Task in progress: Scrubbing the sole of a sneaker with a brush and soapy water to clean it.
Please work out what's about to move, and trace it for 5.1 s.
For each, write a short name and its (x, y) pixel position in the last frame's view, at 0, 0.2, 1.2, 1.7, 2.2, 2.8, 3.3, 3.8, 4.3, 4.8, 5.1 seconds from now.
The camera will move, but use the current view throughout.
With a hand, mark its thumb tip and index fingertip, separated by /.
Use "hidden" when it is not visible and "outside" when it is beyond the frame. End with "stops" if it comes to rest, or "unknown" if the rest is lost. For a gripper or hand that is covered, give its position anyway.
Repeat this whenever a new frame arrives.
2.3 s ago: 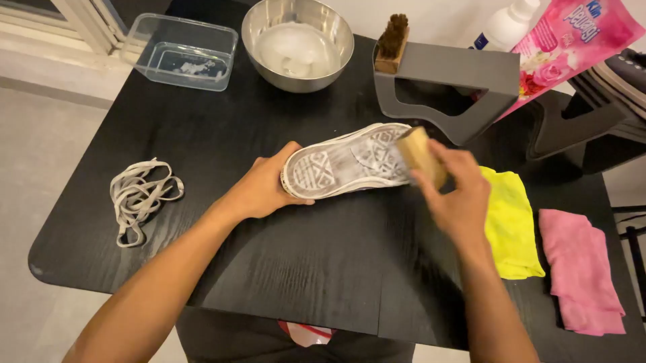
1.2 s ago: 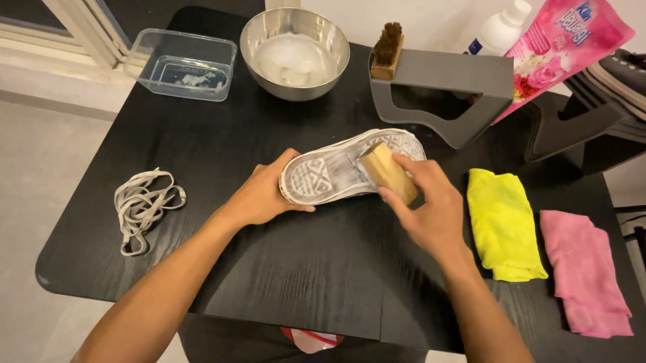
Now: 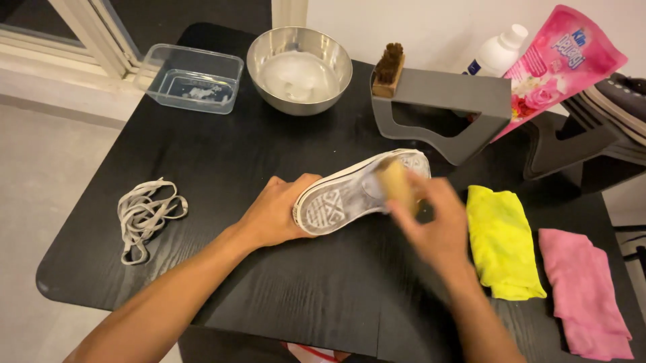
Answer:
canvas sneaker with white-edged patterned sole: (360, 192) (363, 199) (358, 197) (362, 202) (360, 206) (341, 166) (341, 169) (347, 175) (351, 192) stops
wooden scrub brush with blue-white bristles: (395, 186) (443, 171) (447, 171) (455, 171) (431, 172) (425, 178) (415, 179) (429, 176) (418, 179) (398, 184) (413, 177)
left hand: (323, 237)/(325, 186) (324, 237)/(329, 198) (309, 226)/(321, 193) (312, 220)/(324, 196) (316, 225)/(319, 205) (320, 205)/(302, 161) (323, 216)/(313, 163) (316, 230)/(316, 171) (312, 242)/(318, 186) (309, 244)/(315, 186) (311, 248)/(314, 189)
right hand: (389, 205)/(406, 175) (432, 182)/(459, 158) (440, 181)/(463, 155) (459, 186)/(468, 153) (437, 195)/(443, 158) (423, 197)/(431, 164) (420, 199)/(422, 165) (429, 190)/(435, 165) (414, 195)/(426, 163) (402, 203)/(404, 171) (417, 195)/(421, 165)

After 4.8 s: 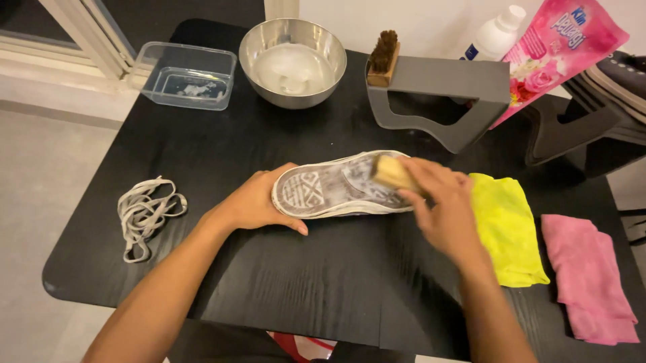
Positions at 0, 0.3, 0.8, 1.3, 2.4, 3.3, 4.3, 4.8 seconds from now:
canvas sneaker with white-edged patterned sole: (345, 186) (348, 186) (346, 186) (349, 186) (348, 187) (349, 186) (345, 174) (340, 173)
wooden scrub brush with blue-white bristles: (396, 174) (411, 168) (406, 173) (417, 173) (426, 175) (424, 184) (432, 181) (427, 190)
left hand: (307, 238)/(312, 180) (310, 241)/(311, 183) (310, 239)/(312, 180) (309, 234)/(313, 176) (308, 234)/(313, 176) (310, 233)/(313, 177) (313, 218)/(312, 172) (312, 206)/(308, 170)
right hand: (400, 194)/(401, 162) (415, 185)/(418, 155) (408, 190)/(410, 158) (417, 189)/(421, 156) (425, 194)/(431, 162) (418, 206)/(437, 176) (436, 204)/(445, 178) (434, 210)/(440, 188)

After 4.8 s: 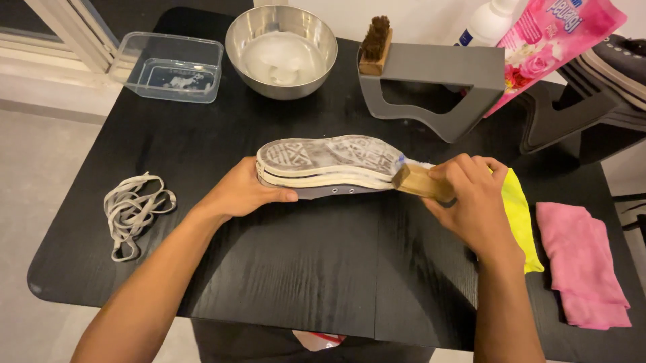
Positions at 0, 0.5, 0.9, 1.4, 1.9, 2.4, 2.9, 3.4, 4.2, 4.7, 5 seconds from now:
canvas sneaker with white-edged patterned sole: (333, 166) (339, 172) (343, 185) (342, 176) (340, 175) (341, 182) (342, 185) (350, 189) (343, 174) stops
wooden scrub brush with blue-white bristles: (422, 182) (432, 161) (422, 166) (441, 155) (416, 176) (431, 164) (414, 166) (374, 180) (438, 163) (424, 175) (386, 178)
left hand: (304, 200)/(301, 164) (299, 217)/(305, 156) (298, 233)/(307, 180) (303, 223)/(305, 167) (302, 227)/(307, 166) (301, 232)/(304, 174) (301, 230)/(309, 170) (311, 231)/(320, 170) (308, 216)/(304, 156) (309, 220)/(304, 159) (308, 221)/(304, 162)
right hand: (429, 202)/(434, 179) (446, 168)/(441, 143) (440, 166)/(430, 147) (450, 165)/(457, 137) (419, 191)/(422, 163) (429, 180)/(445, 150) (407, 184)/(425, 150) (376, 198)/(378, 167) (446, 177)/(444, 149) (432, 189)/(426, 161) (394, 197)/(389, 167)

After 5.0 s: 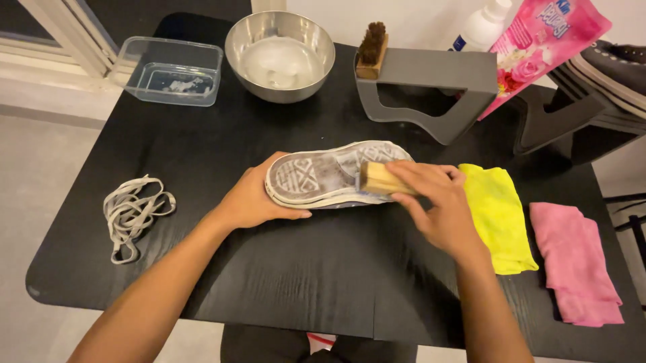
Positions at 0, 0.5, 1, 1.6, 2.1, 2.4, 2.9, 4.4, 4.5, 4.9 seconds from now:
canvas sneaker with white-edged patterned sole: (338, 175) (347, 180) (347, 177) (352, 184) (356, 185) (355, 187) (356, 184) (362, 182) (362, 187) (360, 187)
wooden scrub brush with blue-white bristles: (384, 178) (365, 180) (348, 197) (368, 168) (371, 167) (366, 174) (355, 177) (330, 201) (351, 185) (354, 180)
left hand: (307, 221)/(303, 163) (320, 229)/(314, 168) (319, 232)/(314, 170) (328, 228)/(319, 172) (329, 230)/(322, 177) (327, 232)/(322, 178) (324, 231)/(320, 176) (321, 226)/(321, 180) stops
right hand: (391, 197)/(386, 168) (375, 199)/(368, 174) (366, 206)/(351, 191) (372, 194)/(373, 167) (377, 193)/(381, 168) (376, 198)/(377, 170) (368, 197)/(368, 180) (344, 221)/(339, 206) (357, 210)/(358, 189) (364, 208)/(365, 184)

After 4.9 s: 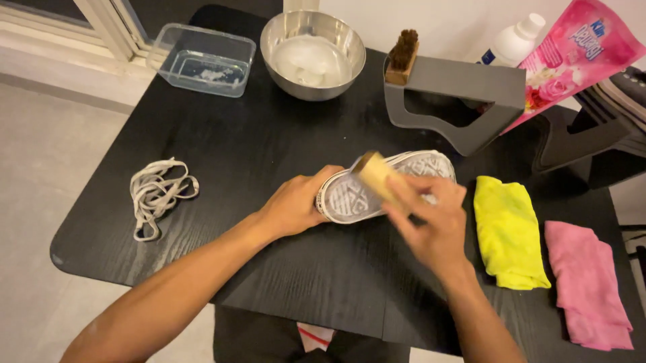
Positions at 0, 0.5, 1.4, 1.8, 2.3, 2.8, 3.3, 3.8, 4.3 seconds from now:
wooden scrub brush with blue-white bristles: (380, 178) (392, 174) (403, 170) (354, 188) (392, 173) (476, 157) (450, 160) (393, 185) (400, 180)
left hand: (341, 218)/(348, 174) (341, 216)/(350, 177) (340, 217)/(343, 171) (335, 212)/(340, 174) (337, 214)/(343, 173) (327, 203)/(344, 173) (325, 199)/(344, 175) (331, 203)/(344, 178) (332, 204)/(347, 177)
right hand: (386, 207)/(390, 184) (395, 200)/(402, 177) (405, 194)/(414, 170) (361, 213)/(365, 203) (390, 201)/(399, 172) (480, 173)/(492, 146) (459, 179)/(459, 152) (402, 208)/(395, 183) (417, 203)/(411, 182)

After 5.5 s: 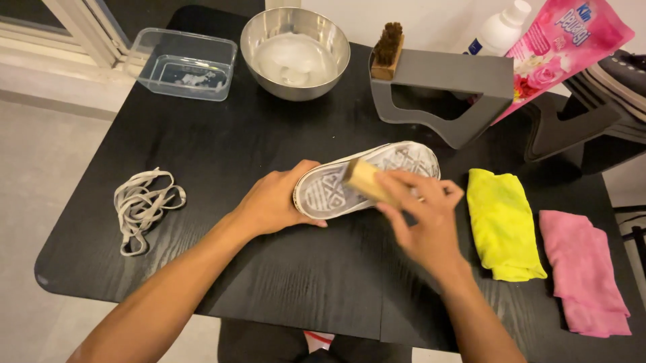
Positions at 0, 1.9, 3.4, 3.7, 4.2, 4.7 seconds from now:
wooden scrub brush with blue-white bristles: (369, 183) (428, 160) (407, 168) (406, 178) (443, 176) (435, 181)
right hand: (377, 206)/(377, 179) (430, 180)/(439, 149) (412, 192)/(415, 155) (419, 196)/(415, 165) (450, 193)/(446, 166) (440, 199)/(439, 172)

